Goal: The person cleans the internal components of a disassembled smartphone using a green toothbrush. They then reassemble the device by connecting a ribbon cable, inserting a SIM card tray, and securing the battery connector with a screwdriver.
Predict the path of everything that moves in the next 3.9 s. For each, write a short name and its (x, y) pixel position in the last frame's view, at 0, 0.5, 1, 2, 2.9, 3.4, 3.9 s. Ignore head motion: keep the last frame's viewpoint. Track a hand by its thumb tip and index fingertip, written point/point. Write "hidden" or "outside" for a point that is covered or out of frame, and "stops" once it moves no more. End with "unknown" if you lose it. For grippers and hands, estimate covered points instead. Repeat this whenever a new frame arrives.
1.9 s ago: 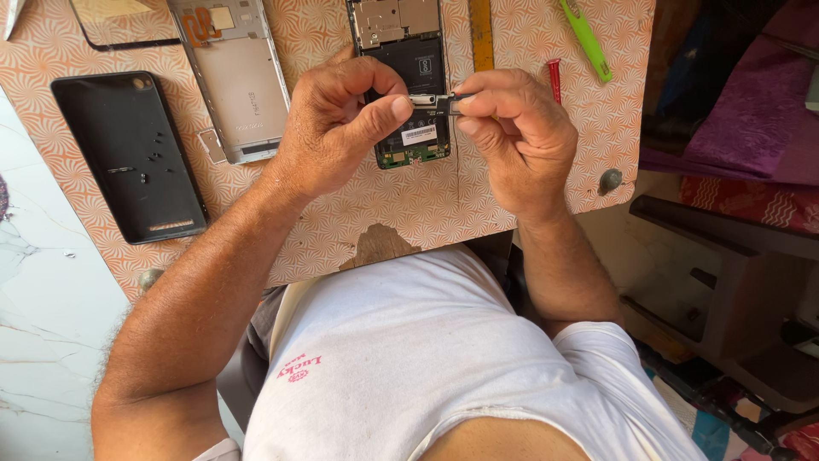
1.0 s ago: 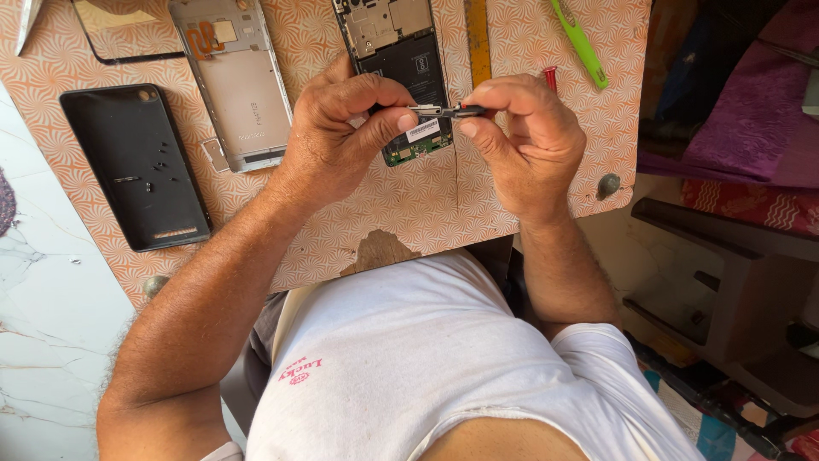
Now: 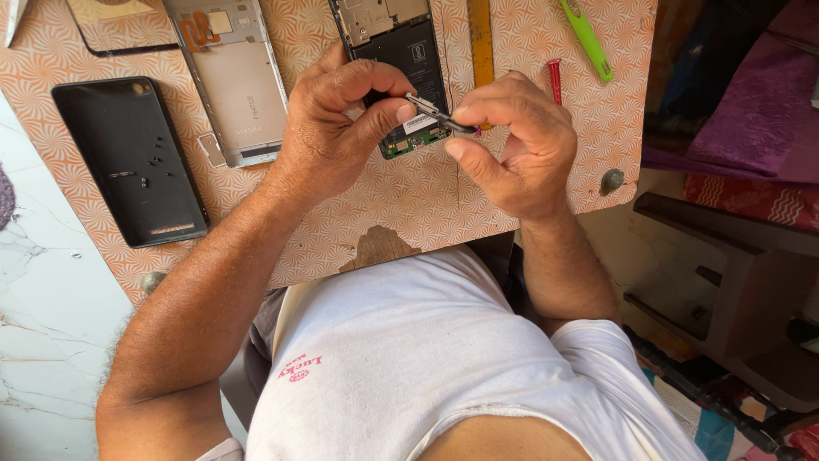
opened smartphone body with battery: (397, 61) (402, 65) (412, 73) (401, 75) (408, 81) (412, 83) (415, 87)
small black loudspeaker module: (440, 115) (449, 108) (463, 98) (484, 112) (450, 134) (454, 146) (474, 147)
left hand: (418, 113)/(406, 95) (422, 131)/(416, 97) (425, 132)/(421, 106) (393, 110)/(401, 60) (393, 114)/(422, 49) (403, 140)/(419, 52) (409, 146)/(418, 58)
right hand: (452, 137)/(467, 115) (452, 128)/(464, 70) (467, 106)/(485, 72) (490, 117)/(509, 86) (463, 158)/(470, 122) (466, 161)/(476, 124) (476, 162)/(495, 126)

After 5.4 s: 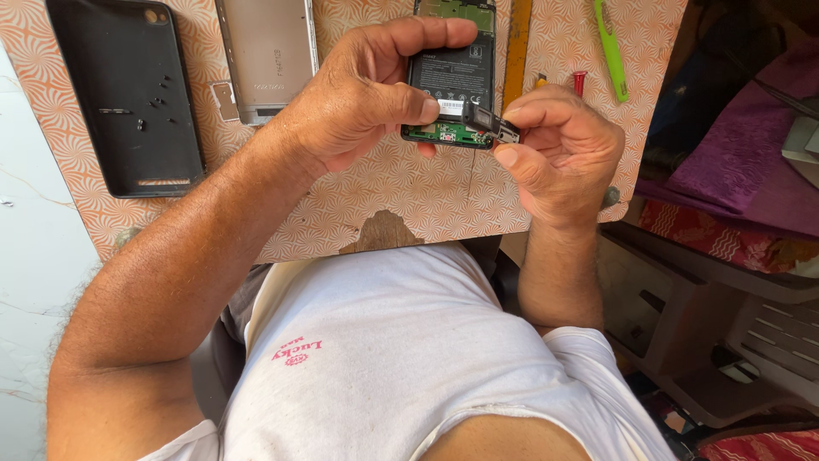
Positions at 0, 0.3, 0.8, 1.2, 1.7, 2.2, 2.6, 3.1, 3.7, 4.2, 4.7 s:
opened smartphone body with battery: (452, 69) (451, 68) (449, 73) (448, 73) (447, 73) (450, 81) stops
small black loudspeaker module: (490, 123) (493, 120) (494, 118) (494, 119) (471, 132) (475, 127) (473, 127) (470, 125) stops
left hand: (432, 113)/(473, 32) (427, 119)/(471, 30) (423, 125)/(467, 22) (424, 125)/(467, 24) (426, 103)/(467, 28) (424, 114)/(473, 41) (426, 120)/(474, 48) (423, 118)/(475, 50) (416, 98)/(476, 53) stops
right hand: (500, 148)/(516, 117) (502, 146)/(517, 115) (504, 142)/(518, 114) (501, 142)/(518, 114) (490, 148)/(502, 118) (491, 154)/(503, 123) (487, 157)/(501, 128) (485, 158)/(499, 124) (483, 159)/(496, 131) (487, 153)/(502, 124) (489, 154)/(503, 118)

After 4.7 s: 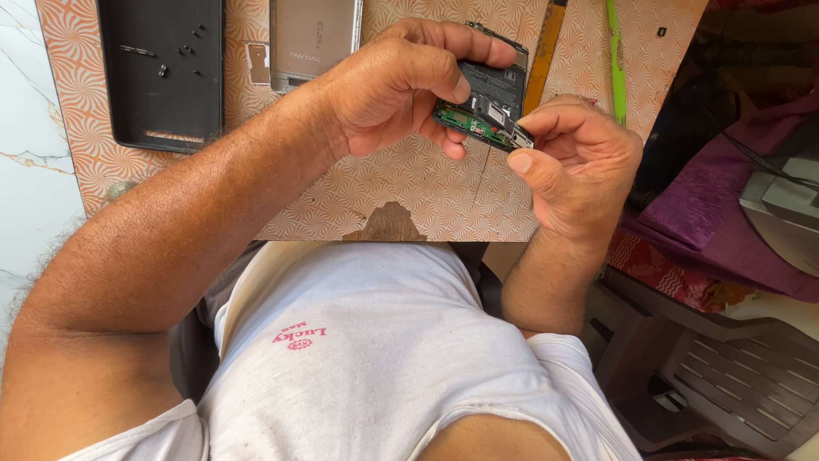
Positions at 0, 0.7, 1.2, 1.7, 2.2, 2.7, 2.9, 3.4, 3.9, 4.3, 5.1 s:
small black loudspeaker module: (503, 122) (501, 128) (497, 134) (490, 136) (500, 135) (485, 148) (484, 151) (563, 122) (556, 126) (475, 169) (434, 213)
left hand: (458, 89)/(512, 62) (454, 117)/(508, 61) (458, 105)/(508, 64) (466, 83)/(508, 60) (464, 75)/(506, 58) (464, 87)/(504, 58) (466, 94)/(508, 57) (437, 73)/(497, 46) (431, 71)/(490, 50) (443, 90)/(497, 48) (444, 115)/(487, 67)
right hand: (516, 156)/(531, 124) (512, 160)/(527, 129) (510, 162)/(525, 133) (507, 161)/(522, 133) (512, 162)/(526, 135) (499, 168)/(515, 144) (498, 171)/(514, 144) (566, 148)/(595, 122) (562, 151)/(588, 125) (491, 180)/(513, 157) (454, 215)/(462, 196)

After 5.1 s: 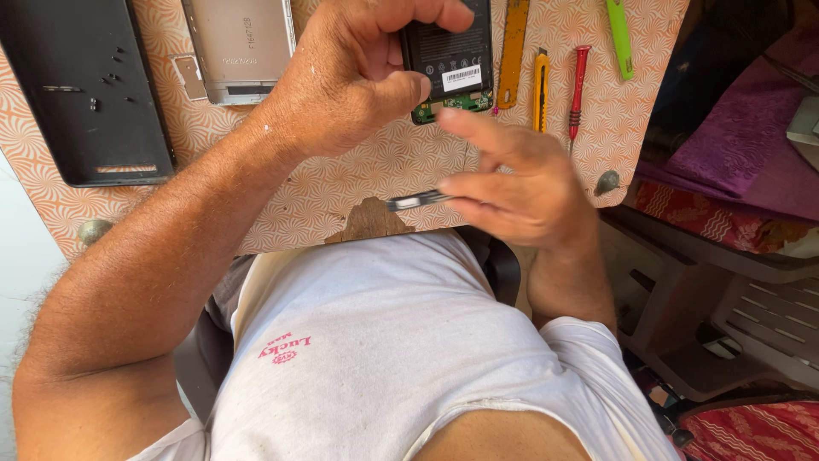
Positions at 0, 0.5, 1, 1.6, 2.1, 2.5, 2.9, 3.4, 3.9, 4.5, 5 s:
opened smartphone body with battery: (449, 36) (439, 22) (434, 11) (439, 13) (439, 13) (439, 15) (438, 12) (438, 10) (436, 18) (429, 8) (434, 10)
small black loudspeaker module: (421, 199) (409, 179) (424, 167) (431, 150) (423, 157) (422, 156) (422, 153) (423, 152) (415, 158) (407, 175) (410, 163)
left hand: (418, 87)/(459, 21) (413, 88)/(446, 5) (404, 83)/(433, 12) (404, 87)/(432, 15) (404, 85)/(434, 16) (377, 74)/(435, 13) (368, 32)/outside (367, 28)/(433, 7) (400, 85)/(437, 17) (394, 80)/(430, 5) (390, 85)/(433, 3)
right hand: (445, 197)/(448, 178) (426, 184)/(434, 167) (443, 175)/(453, 153) (447, 163)/(457, 142) (440, 167)/(448, 151) (441, 168)/(448, 150) (442, 163)/(450, 148) (443, 162)/(450, 146) (436, 165)/(446, 151) (429, 184)/(433, 172) (519, 102)/(500, 77)

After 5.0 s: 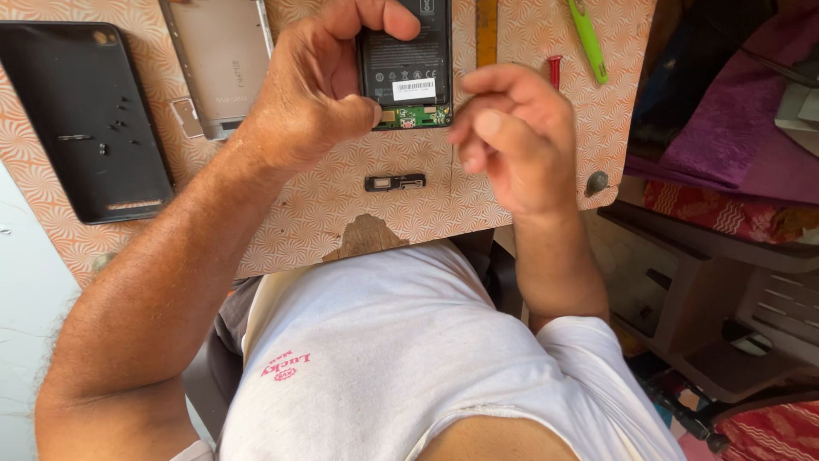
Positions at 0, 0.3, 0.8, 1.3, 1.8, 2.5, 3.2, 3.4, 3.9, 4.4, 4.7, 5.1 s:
left hand: (372, 114)/(402, 41) (375, 109)/(408, 36) (384, 114)/(419, 39) (385, 113)/(417, 39) (383, 114)/(417, 35) (384, 111)/(411, 32) (383, 113)/(411, 22) (390, 109)/(415, 26) (385, 111)/(414, 30) (380, 110)/(411, 31) (373, 97)/(416, 30) (362, 67)/(413, 27)
right hand: (491, 120)/(473, 99) (464, 104)/(458, 111) (459, 104)/(455, 112) (457, 105)/(454, 111) (448, 107)/(444, 105) (439, 102)/(429, 101) (417, 100)/(415, 95) (427, 104)/(421, 102) (462, 102)/(432, 100) (461, 114)/(423, 104) stops

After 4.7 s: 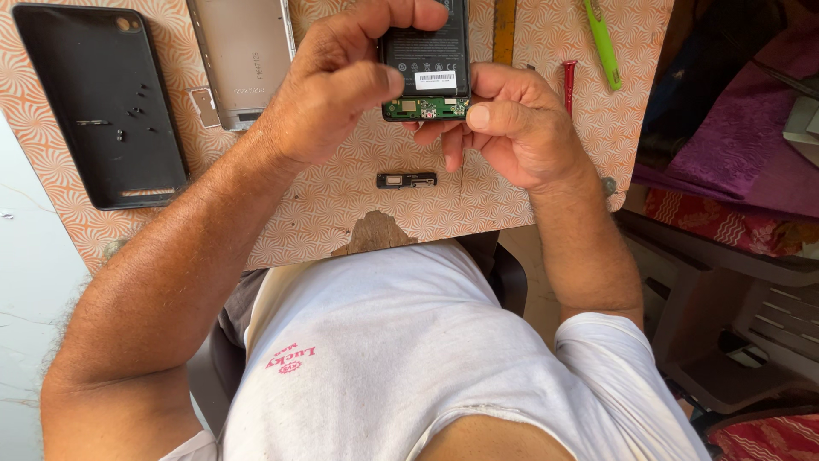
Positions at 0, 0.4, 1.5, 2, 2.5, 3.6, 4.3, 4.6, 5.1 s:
opened smartphone body with battery: (424, 41) (426, 41) (421, 43) (439, 67) (437, 69) (431, 47) (438, 48) stops
small black loudspeaker module: (407, 181) (407, 181) (407, 181) (410, 178) (428, 176) (445, 126) (446, 115) stops
left hand: (389, 87)/(435, 21) (380, 56)/(433, 18) (403, 88)/(419, 34) (405, 68)/(402, 68) (406, 73)/(404, 75) (394, 67)/(440, 37) (392, 81)/(443, 35) (397, 112)/(447, 32) (417, 122)/(451, 36)
right hand: (477, 111)/(435, 98) (476, 113)/(436, 98) (444, 150)/(431, 118) (429, 179)/(427, 163) (450, 179)/(454, 162) (474, 127)/(472, 112) (464, 125)/(469, 103) stops

